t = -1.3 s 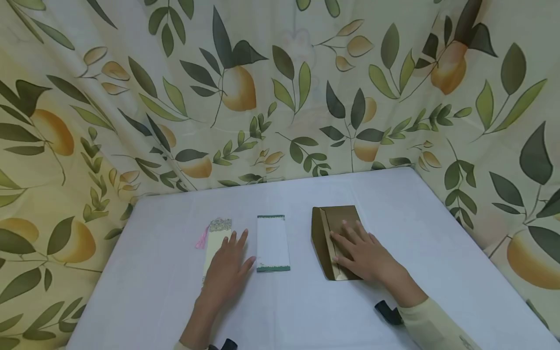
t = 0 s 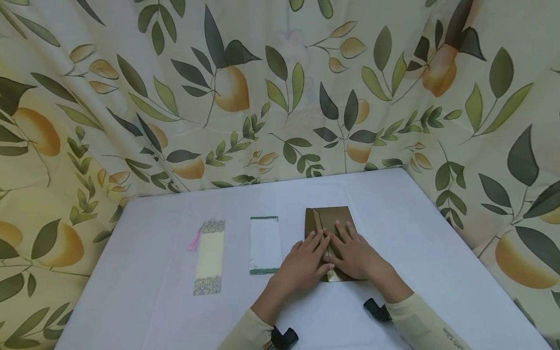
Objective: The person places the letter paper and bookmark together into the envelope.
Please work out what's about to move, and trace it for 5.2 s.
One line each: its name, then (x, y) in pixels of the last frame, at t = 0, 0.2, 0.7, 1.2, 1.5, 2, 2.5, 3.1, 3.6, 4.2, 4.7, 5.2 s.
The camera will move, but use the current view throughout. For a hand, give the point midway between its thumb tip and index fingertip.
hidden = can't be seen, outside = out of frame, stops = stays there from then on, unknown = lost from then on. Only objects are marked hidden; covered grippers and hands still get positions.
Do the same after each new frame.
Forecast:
left hand: (341, 250) (339, 253) (333, 254) (332, 255) (332, 255) (332, 255) (328, 255) (314, 243) (282, 234) (269, 234) (272, 241) (273, 242)

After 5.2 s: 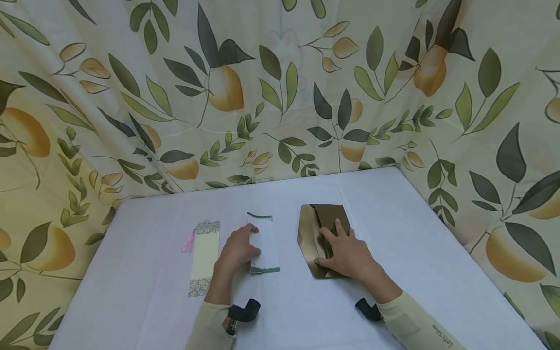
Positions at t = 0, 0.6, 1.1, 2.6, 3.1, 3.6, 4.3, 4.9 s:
white letter paper with green borders: (264, 242) (275, 238) (292, 235) (303, 235) (307, 236) (309, 237) (311, 239) (314, 241)
left hand: (268, 242) (279, 233) (295, 234) (306, 237) (311, 241) (315, 244) (318, 241) (322, 243)

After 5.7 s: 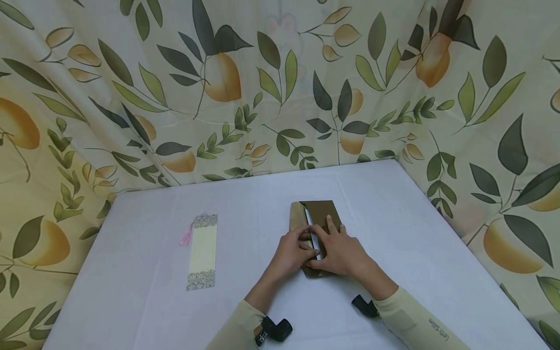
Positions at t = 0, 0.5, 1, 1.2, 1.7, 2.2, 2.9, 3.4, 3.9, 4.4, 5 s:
cream bookmark with pink tassel: (203, 251) (203, 251) (203, 251) (203, 251) (203, 251) (203, 251) (205, 253) (205, 254) (206, 251) (217, 241) (251, 239)
left hand: (325, 238) (320, 234) (309, 228) (305, 228) (282, 226) (240, 223) (213, 233) (213, 234) (218, 237) (225, 225) (260, 224)

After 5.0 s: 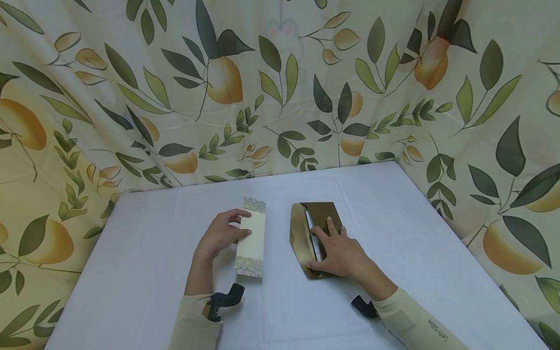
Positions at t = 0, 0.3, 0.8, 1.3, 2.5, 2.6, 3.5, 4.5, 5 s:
cream bookmark with pink tassel: (251, 238) (268, 240) (285, 240) (288, 237) (293, 237) (295, 237) (300, 239) stops
left hand: (260, 224) (277, 226) (292, 228) (293, 226) (297, 228) (298, 228) (304, 230) stops

